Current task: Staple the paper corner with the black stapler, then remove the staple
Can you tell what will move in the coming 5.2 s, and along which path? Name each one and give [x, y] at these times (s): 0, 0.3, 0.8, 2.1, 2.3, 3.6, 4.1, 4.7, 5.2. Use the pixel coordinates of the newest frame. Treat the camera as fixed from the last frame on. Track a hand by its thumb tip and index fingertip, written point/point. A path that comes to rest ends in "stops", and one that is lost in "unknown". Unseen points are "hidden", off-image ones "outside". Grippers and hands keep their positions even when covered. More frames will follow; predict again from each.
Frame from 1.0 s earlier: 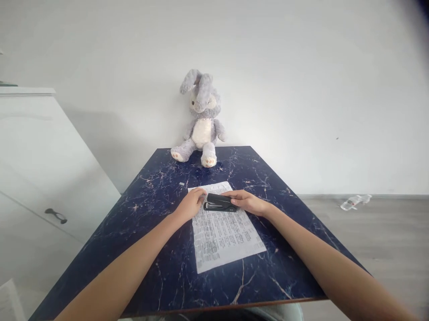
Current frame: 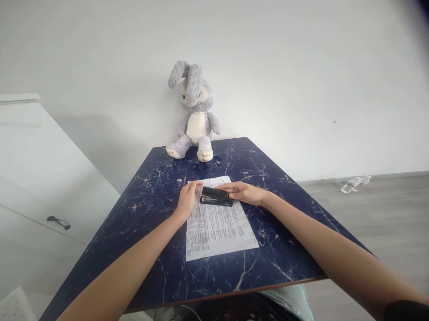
black stapler: [217, 196] [217, 196] [217, 197] [219, 189] [219, 184] [224, 192] [221, 192] stops
left hand: [196, 181]/[203, 184] [197, 181]/[204, 185] [195, 178]/[204, 185] [195, 177]/[198, 179] [197, 177]/[201, 180] [215, 195]/[212, 185] [230, 221]/[233, 215] [228, 221]/[232, 217] [170, 174]/[175, 170]
right hand: [228, 198]/[216, 190] [228, 197]/[215, 189] [227, 197]/[215, 189] [226, 193]/[214, 185] [231, 187]/[216, 183] [222, 196]/[215, 186] [243, 171]/[242, 169] [245, 176]/[244, 175] [258, 165]/[254, 165]

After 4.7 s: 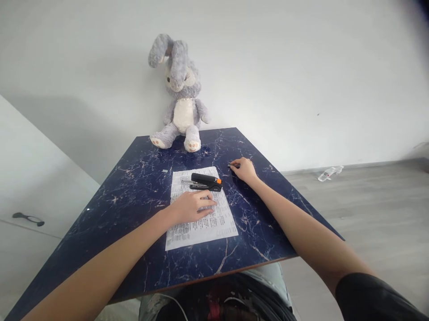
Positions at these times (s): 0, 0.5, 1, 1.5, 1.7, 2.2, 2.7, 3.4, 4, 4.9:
black stapler: [206, 183] [206, 183] [206, 183] [203, 182] [204, 182] [204, 182] [204, 182] [205, 185] [224, 164] [219, 178]
printed paper sheet: [198, 206] [198, 206] [198, 206] [198, 206] [198, 206] [198, 206] [198, 206] [198, 206] [199, 205] [185, 215]
small silver staple strip: [165, 171] [165, 171] [170, 171] [176, 170] [181, 176] hidden hidden hidden hidden hidden
left hand: [212, 211]/[216, 206] [152, 165]/[158, 160] [164, 173]/[168, 175] [177, 170]/[181, 168] [182, 175]/[185, 170] [190, 182]/[192, 182] [191, 183]/[193, 182] [193, 190]/[196, 178] [201, 194]/[203, 177] [197, 191]/[201, 177]
right hand: [232, 166]/[230, 165] [244, 155]/[240, 155] [220, 166]/[218, 169] [205, 184]/[201, 176] [206, 186]/[200, 176] [207, 187]/[201, 176] [207, 187]/[201, 176] [208, 185]/[203, 178] [224, 165]/[222, 158] [220, 178]/[213, 172]

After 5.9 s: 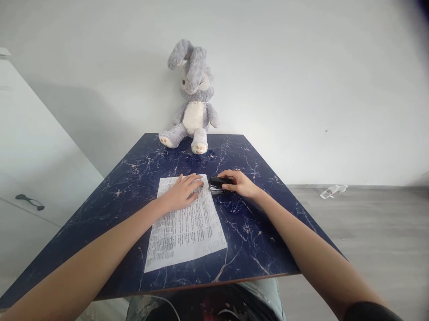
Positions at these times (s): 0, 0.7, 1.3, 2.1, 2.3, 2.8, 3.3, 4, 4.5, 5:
black stapler: [222, 185] [220, 183] [216, 188] [197, 194] [211, 196] [253, 199] [253, 199] [198, 194] [220, 185] [218, 193]
printed paper sheet: [185, 218] [184, 219] [185, 220] [187, 221] [201, 220] [239, 213] [188, 212] [188, 212] [213, 211] [214, 211]
left hand: [198, 193]/[205, 187] [200, 201]/[212, 197] [199, 201]/[211, 197] [179, 172]/[186, 174] [185, 175]/[192, 178] [189, 177]/[195, 179] [156, 164]/[164, 162] [165, 168]/[172, 167] [199, 191]/[205, 184] [192, 182]/[200, 177]
right hand: [222, 186]/[217, 181] [218, 182]/[211, 179] [217, 185]/[210, 184] [197, 200]/[191, 187] [212, 201]/[203, 188] [253, 173]/[244, 169] [189, 179]/[186, 171] [201, 204]/[197, 199] [224, 193]/[220, 187] [232, 193]/[217, 182]

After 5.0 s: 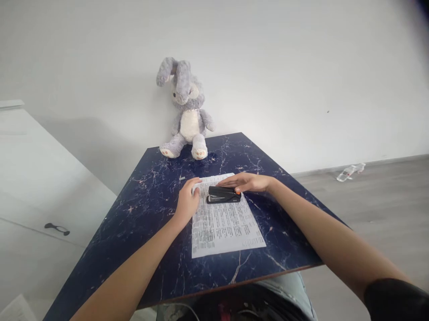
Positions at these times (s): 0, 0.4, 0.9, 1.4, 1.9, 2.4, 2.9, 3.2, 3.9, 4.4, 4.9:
black stapler: [224, 194] [224, 194] [220, 194] [214, 187] [215, 185] [218, 193] [216, 194] [220, 193] stops
small silver staple strip: [182, 179] [182, 179] [182, 179] [182, 179] [182, 179] hidden hidden hidden hidden [198, 182] hidden
left hand: [197, 187]/[203, 181] [193, 181]/[200, 180] [193, 180]/[199, 179] [190, 180]/[200, 178] [204, 188]/[205, 181] [193, 179]/[191, 176] [211, 196]/[207, 192] [189, 181]/[189, 179] [185, 185]/[188, 183] [199, 185]/[199, 183] [203, 193]/[202, 191]
right hand: [236, 193]/[220, 184] [240, 196]/[223, 189] [226, 201]/[214, 195] [219, 188]/[206, 189] [221, 185]/[207, 187] [224, 198]/[218, 192] [213, 198]/[208, 195] [226, 171]/[224, 171] [242, 170]/[238, 170] stops

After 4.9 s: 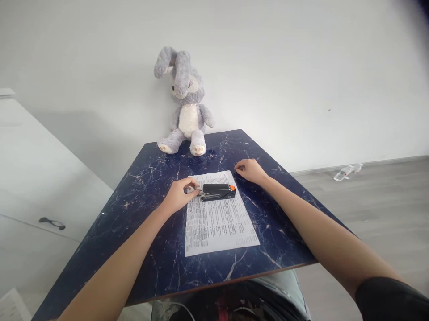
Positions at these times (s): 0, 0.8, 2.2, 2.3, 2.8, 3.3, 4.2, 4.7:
black stapler: [218, 192] [218, 192] [231, 173] [241, 174] [234, 184] [225, 192] [221, 190] [219, 191]
printed paper sheet: [217, 211] [217, 211] [216, 214] [216, 214] [206, 208] [192, 212] [198, 217] [203, 217]
left hand: [200, 191]/[200, 189] [201, 196]/[202, 197] [210, 196]/[212, 183] [214, 206]/[216, 186] [208, 202]/[212, 185] [210, 205]/[220, 195] [222, 210]/[220, 186] [217, 207]/[218, 193]
right hand: [239, 170]/[235, 171] [239, 171]/[234, 172] [227, 175]/[235, 175] [237, 176]/[243, 175] [230, 188]/[236, 184] [224, 196]/[228, 191] [218, 198]/[221, 194] [214, 197]/[215, 194]

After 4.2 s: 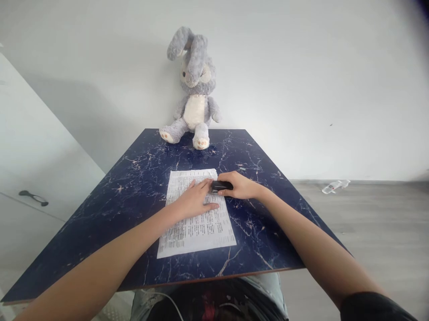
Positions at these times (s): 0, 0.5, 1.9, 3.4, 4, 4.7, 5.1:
black stapler: [222, 186] [219, 187] [201, 189] [217, 190] [218, 186] [241, 202] [241, 202]
printed paper sheet: [195, 210] [200, 212] [201, 213] [212, 205] [212, 205] [237, 223] [239, 223]
left hand: [221, 207]/[221, 183] [215, 203]/[218, 189] [191, 177]/[198, 174] [193, 173]/[199, 174] [197, 187]/[201, 171] [190, 181]/[196, 176] [211, 196]/[213, 185]
right hand: [218, 194]/[221, 190] [214, 193]/[216, 190] [199, 192]/[204, 187] [216, 195]/[214, 188] [214, 189]/[216, 186] [240, 194]/[240, 196] [234, 171]/[231, 172]

